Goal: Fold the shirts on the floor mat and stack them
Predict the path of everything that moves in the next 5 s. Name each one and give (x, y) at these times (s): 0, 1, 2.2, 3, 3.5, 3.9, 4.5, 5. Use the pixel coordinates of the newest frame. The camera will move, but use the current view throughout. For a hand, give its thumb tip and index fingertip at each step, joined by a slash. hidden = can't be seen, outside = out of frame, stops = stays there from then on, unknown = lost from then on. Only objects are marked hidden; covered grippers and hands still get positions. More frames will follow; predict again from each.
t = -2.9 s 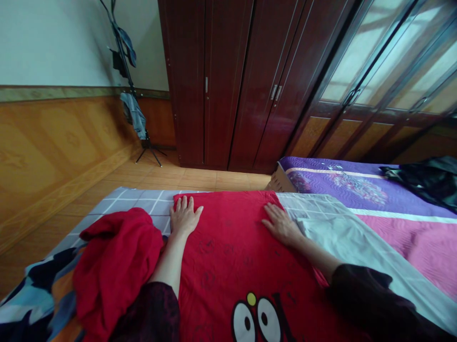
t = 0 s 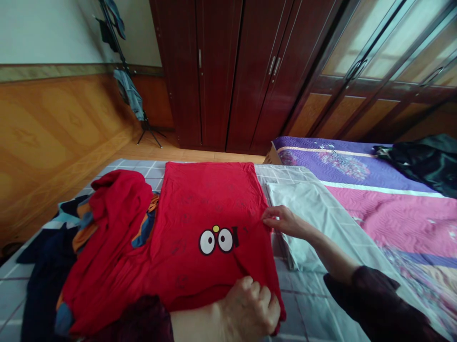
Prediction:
red T-shirt with cartoon eyes: (213, 233) (213, 231) (211, 225) (215, 222) stops
left hand: (271, 303)/(266, 306) (248, 269)/(251, 268) (96, 297)/(86, 316) (174, 326)/(176, 295) (156, 310)/(169, 282) (151, 334)/(173, 286) (159, 243)/(177, 232) (153, 239)/(167, 232)
right hand: (264, 221)/(262, 225) (257, 225)/(254, 216) outside/(139, 309) (196, 249)/(192, 236) (192, 234)/(193, 237) (190, 235)/(191, 237) (175, 307)/(165, 274) (178, 305)/(170, 266)

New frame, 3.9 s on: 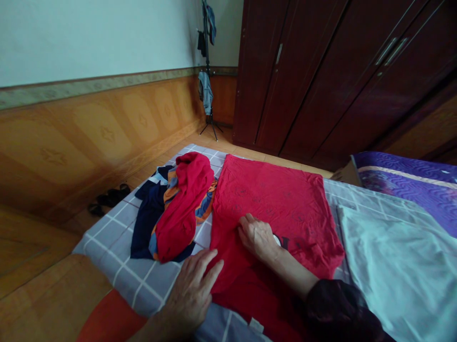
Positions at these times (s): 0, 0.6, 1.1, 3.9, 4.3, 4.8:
red T-shirt with cartoon eyes: (270, 223) (269, 227) (269, 226) (269, 206) stops
left hand: (201, 289)/(222, 263) (217, 221)/(231, 218) (211, 216)/(222, 215) (244, 168)/(239, 165) (216, 196)/(218, 190) (257, 202)/(263, 194)
right hand: (242, 226)/(241, 229) (223, 281)/(217, 249) (226, 281)/(222, 244) (312, 188)/(316, 182) (332, 232)/(335, 241) (279, 212)/(279, 197)

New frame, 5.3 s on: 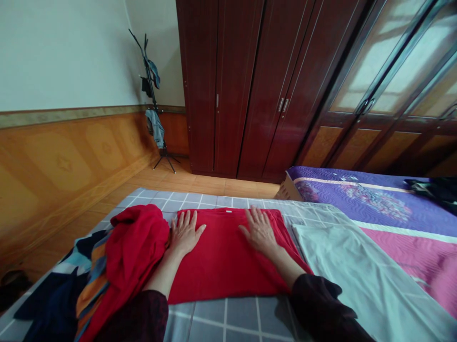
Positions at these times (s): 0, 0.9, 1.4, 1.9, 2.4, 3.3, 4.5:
red T-shirt with cartoon eyes: (227, 252) (233, 251) (229, 250) (228, 247) (198, 242) (215, 267) (219, 276)
left hand: (204, 226)/(195, 212) (232, 253)/(231, 231) (227, 266)/(224, 239) (226, 304)/(231, 275) (169, 240)/(179, 238) (179, 293)/(189, 256) (225, 282)/(223, 249)
right hand: (240, 229)/(246, 213) (275, 279)/(284, 255) (283, 241)/(285, 238) (281, 242)/(287, 252) (173, 265)/(171, 256) (249, 275)/(245, 250) (236, 292)/(228, 264)

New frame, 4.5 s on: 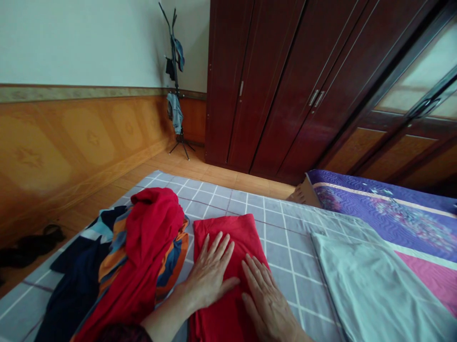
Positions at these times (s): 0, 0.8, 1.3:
red T-shirt with cartoon eyes: (230, 271) (230, 281) (240, 294)
left hand: (235, 278)/(236, 244) (214, 242)/(202, 222) (219, 262)/(208, 259)
right hand: (246, 291)/(240, 261) (270, 298)/(271, 283) (283, 338)/(286, 333)

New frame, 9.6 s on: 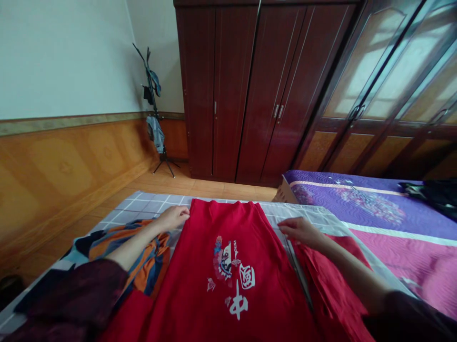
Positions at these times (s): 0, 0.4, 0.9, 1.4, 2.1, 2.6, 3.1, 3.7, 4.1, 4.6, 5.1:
red T-shirt with white Chinese print: (232, 276) (228, 265) (227, 264) (228, 266) (230, 267) (230, 262) (232, 269) (227, 279) (226, 303) (225, 298) (225, 293)
left hand: (187, 226)/(186, 229) (198, 205)/(196, 207) (189, 199)/(188, 201) (193, 205)/(190, 206) (185, 199)/(185, 199) (221, 223)/(223, 211) (201, 209)/(197, 200) (178, 256)/(171, 239) outside outside outside
right hand: (280, 230)/(279, 238) (259, 207)/(259, 208) (260, 205)/(263, 205) (263, 206)/(264, 210) (269, 203)/(271, 206) (234, 218)/(231, 208) (252, 209)/(257, 202) (244, 241)/(249, 227) (337, 328)/(335, 304) outside outside

